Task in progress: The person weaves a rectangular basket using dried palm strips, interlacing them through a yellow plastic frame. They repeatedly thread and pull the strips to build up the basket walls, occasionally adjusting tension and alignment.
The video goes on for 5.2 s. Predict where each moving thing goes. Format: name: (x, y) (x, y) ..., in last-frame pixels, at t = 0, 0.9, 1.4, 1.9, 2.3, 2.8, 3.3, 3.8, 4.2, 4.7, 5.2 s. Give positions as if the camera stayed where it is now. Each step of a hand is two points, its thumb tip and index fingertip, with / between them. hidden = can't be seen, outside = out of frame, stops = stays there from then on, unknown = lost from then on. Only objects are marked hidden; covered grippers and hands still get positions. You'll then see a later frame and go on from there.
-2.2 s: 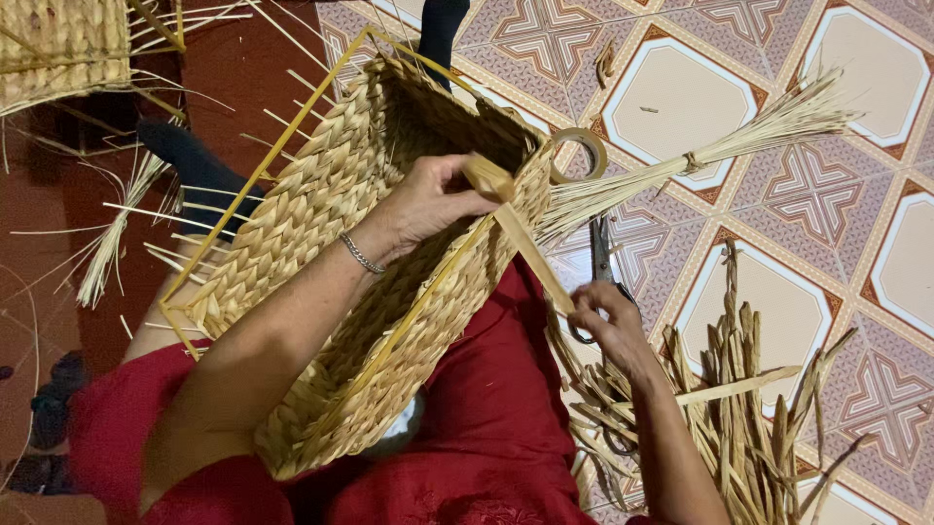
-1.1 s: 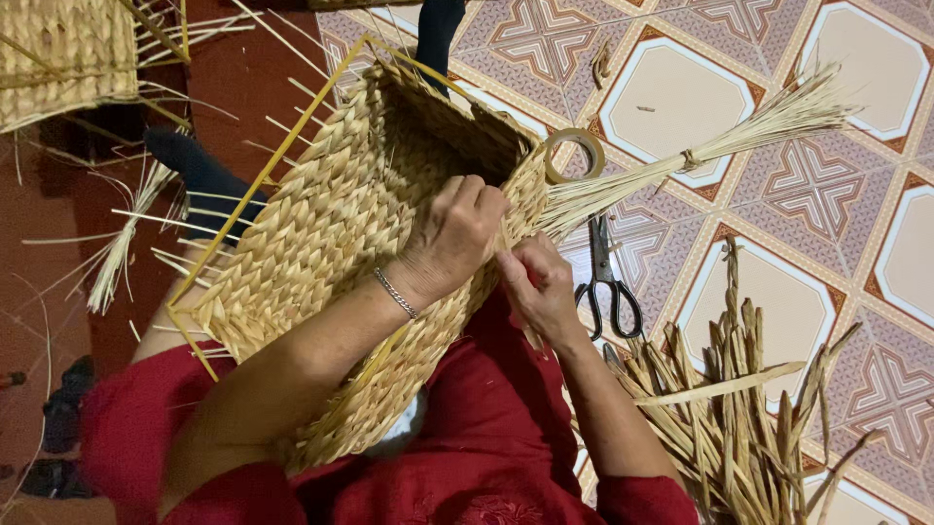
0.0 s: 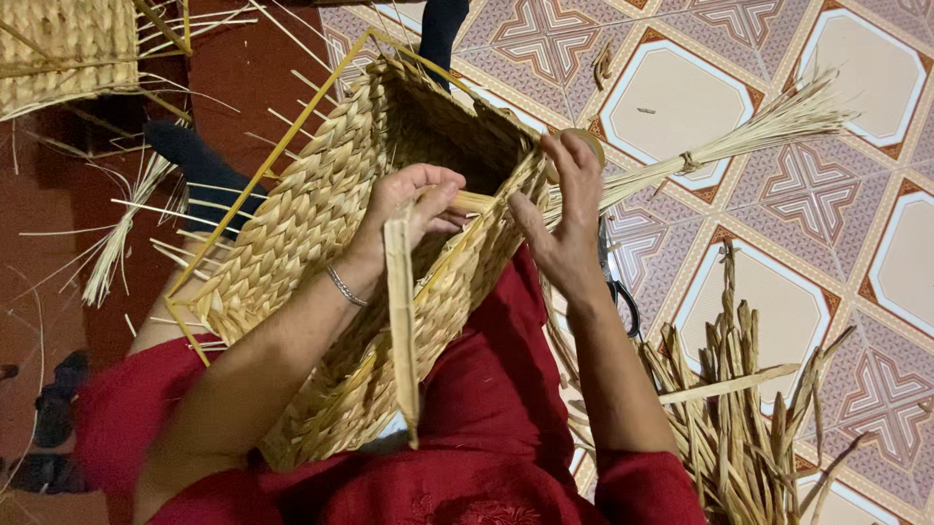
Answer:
flat dried palm strip: (398, 262) (346, 145) (340, 115) (392, 186) (396, 178) (408, 170) (400, 176) (411, 164) (493, 234) (547, 297) (515, 285)
left hand: (455, 182)/(461, 178) (279, 75)/outside (337, 126)/(355, 145) (464, 215)/(457, 197) (480, 221)/(467, 208) (491, 209)/(472, 205) (475, 217)/(483, 206) (479, 212)/(478, 202) (481, 212)/(486, 198) (487, 231)/(483, 206) (479, 218)/(487, 200)
right hand: (509, 198)/(543, 139) (483, 231)/(551, 136) (491, 227)/(561, 130) (488, 230)/(563, 133) (488, 229)/(562, 134) (486, 234)/(558, 140) (481, 240)/(507, 222) (498, 233)/(506, 239) (576, 278)/(574, 281) (594, 349)/(600, 351) (497, 259)/(504, 266)

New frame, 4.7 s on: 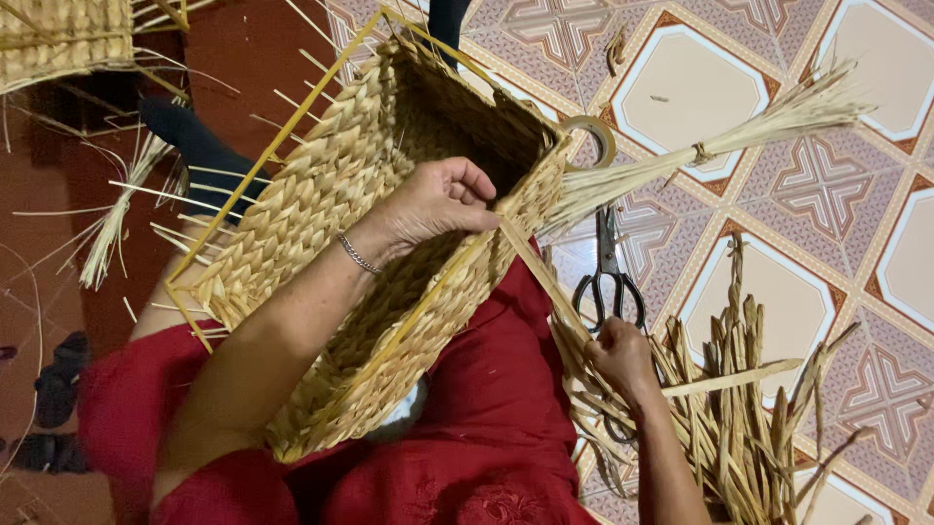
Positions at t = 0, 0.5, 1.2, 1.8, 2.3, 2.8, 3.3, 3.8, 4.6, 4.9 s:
flat dried palm strip: (552, 289) (521, 277) (511, 288) (414, 259) (374, 146) (378, 139) (396, 144) (400, 157) (422, 168) (439, 159)
left hand: (494, 221)/(489, 196) (486, 208)/(495, 190) (472, 230)/(475, 229) (485, 197)/(483, 225) (357, 119)/(361, 110) (354, 138)/(329, 81) (382, 140)/(407, 153) (449, 203)/(451, 203) (475, 217)/(467, 217) (489, 226)/(473, 227)
right hand: (595, 340)/(602, 343) (502, 250)/(510, 257) (502, 273)/(506, 295) (519, 222)/(503, 205) (495, 216)/(500, 170) (493, 222)/(512, 165) (487, 231)/(514, 167) (485, 233)/(512, 167) (488, 231)/(516, 166) (488, 231)/(533, 167)

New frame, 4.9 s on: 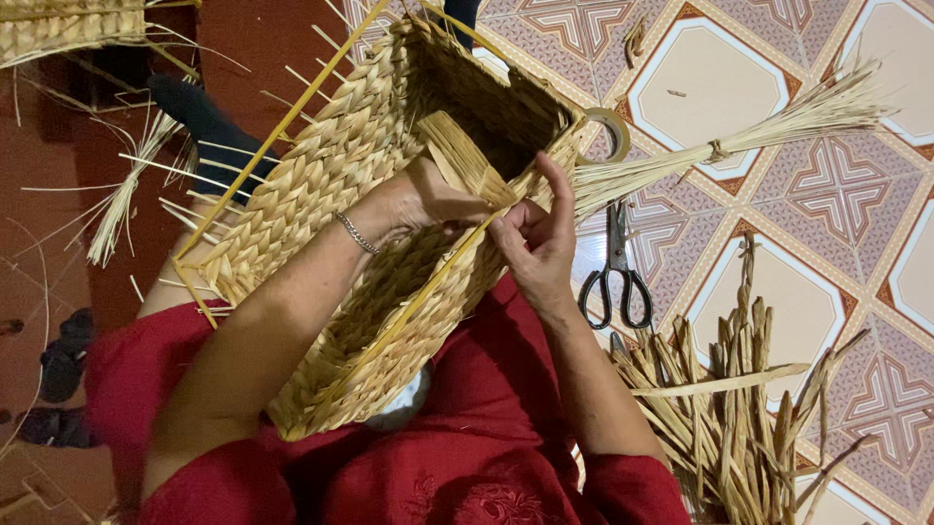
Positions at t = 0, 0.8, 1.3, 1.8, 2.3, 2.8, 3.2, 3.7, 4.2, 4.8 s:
flat dried palm strip: (450, 146) (482, 203) (531, 259) (534, 269) (525, 268) (517, 286) (502, 345) (489, 214) (389, 126) (391, 127)
left hand: (498, 216)/(481, 217) (486, 196)/(492, 201) (490, 222)/(490, 203) (484, 217)/(479, 211) (460, 226)/(477, 200) (469, 232)/(472, 232) (484, 237)/(469, 228) (445, 176)/(459, 185) (372, 89)/(279, 23) (339, 83)/(344, 77)
right hand: (497, 221)/(545, 157) (524, 241)/(532, 250) (595, 307)/(597, 312) (561, 315)/(570, 280) (509, 254)/(535, 266) (510, 279)/(519, 298) (507, 310)/(500, 324) (499, 214)/(499, 178) (493, 219)/(508, 170) (491, 227)/(520, 167)

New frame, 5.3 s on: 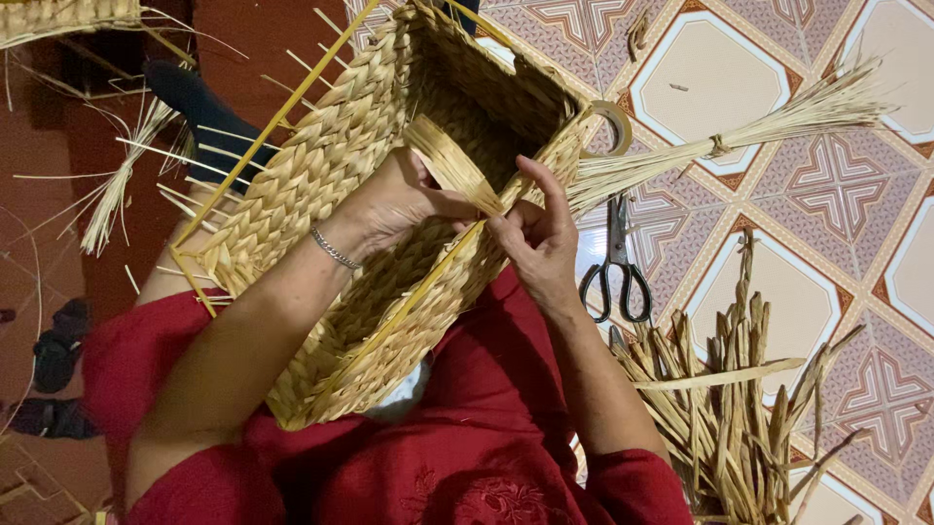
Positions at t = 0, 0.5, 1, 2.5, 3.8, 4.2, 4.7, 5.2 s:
flat dried palm strip: (435, 149) (454, 142) (462, 164) (472, 166) (516, 302) (515, 305) (447, 337) (370, 139)
left hand: (474, 204)/(468, 194) (487, 210)/(469, 209) (494, 213)/(496, 197) (484, 222)/(485, 178) (472, 238)/(467, 231) (476, 237)/(475, 228) (490, 229)/(477, 221) (431, 179)/(431, 162)
right hand: (495, 219)/(525, 160) (494, 220)/(527, 159) (494, 220)/(515, 204) (495, 229)/(504, 235) (494, 251)/(511, 267) (502, 264)/(515, 285) (495, 256)/(485, 276) (489, 206)/(500, 195)

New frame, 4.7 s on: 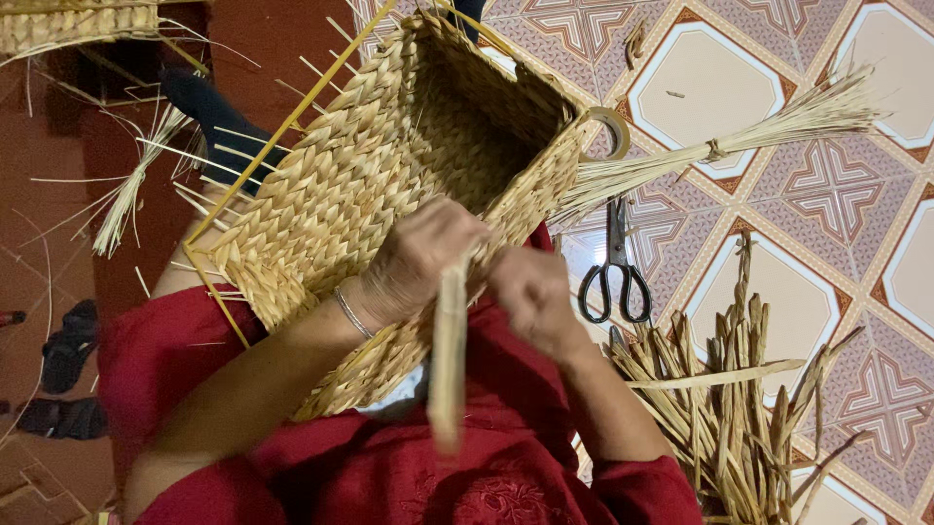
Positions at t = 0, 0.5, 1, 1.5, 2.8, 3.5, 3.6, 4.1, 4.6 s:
flat dried palm strip: (450, 335) (376, 143) (391, 163) (405, 165) (475, 157) (474, 186) (491, 223) (511, 286) (508, 301)
left hand: (492, 230)/(479, 222) (434, 182)/(435, 165) (395, 144)/(363, 97) (373, 155)/(368, 151) (485, 228)/(483, 202) (477, 220)/(481, 206) (486, 221)/(488, 211) (476, 246)/(479, 215) (470, 247)/(486, 216)
right hand: (497, 255)/(487, 276) (491, 207)/(502, 197) (498, 225)/(518, 181) (490, 231)/(511, 226) (491, 234)/(503, 227) (501, 247)/(512, 255) (510, 264)/(520, 271) (542, 332)/(549, 331) (495, 274)/(500, 266)

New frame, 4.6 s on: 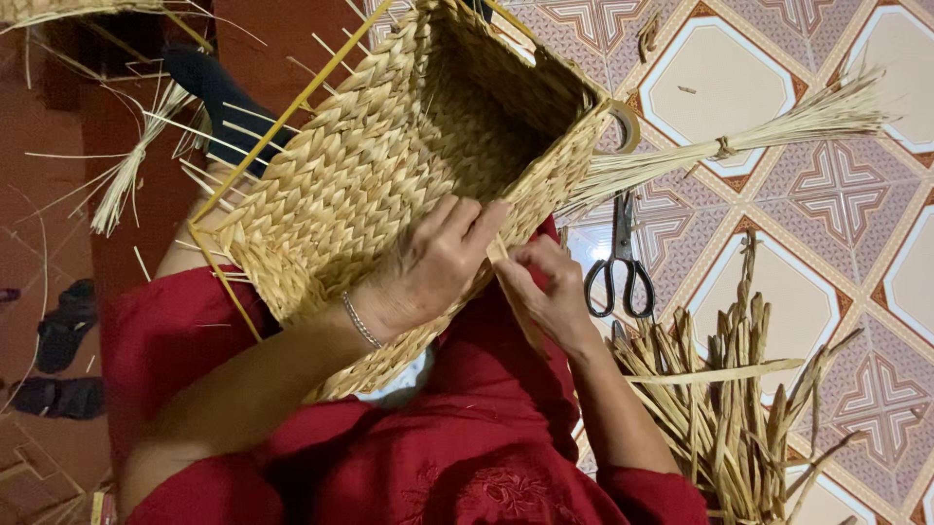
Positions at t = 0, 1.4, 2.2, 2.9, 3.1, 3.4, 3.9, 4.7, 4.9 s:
flat dried palm strip: (514, 292) (450, 202) (435, 153) (454, 149) (456, 156) (464, 152) (481, 157) (471, 168) (475, 172)
left hand: (477, 236)/(495, 205) (475, 208)/(462, 222) (428, 132)/(404, 82) (433, 130)/(455, 144) (475, 188)/(478, 176) (483, 206)/(491, 178) (493, 205)/(491, 178) stops
right hand: (501, 265)/(506, 257) (522, 232)/(511, 212) (495, 215)/(532, 150) (501, 213)/(539, 152) (500, 214)/(539, 151) (502, 215)/(540, 152) (502, 215)/(539, 152) (497, 223)/(511, 210) (495, 224)/(510, 224)

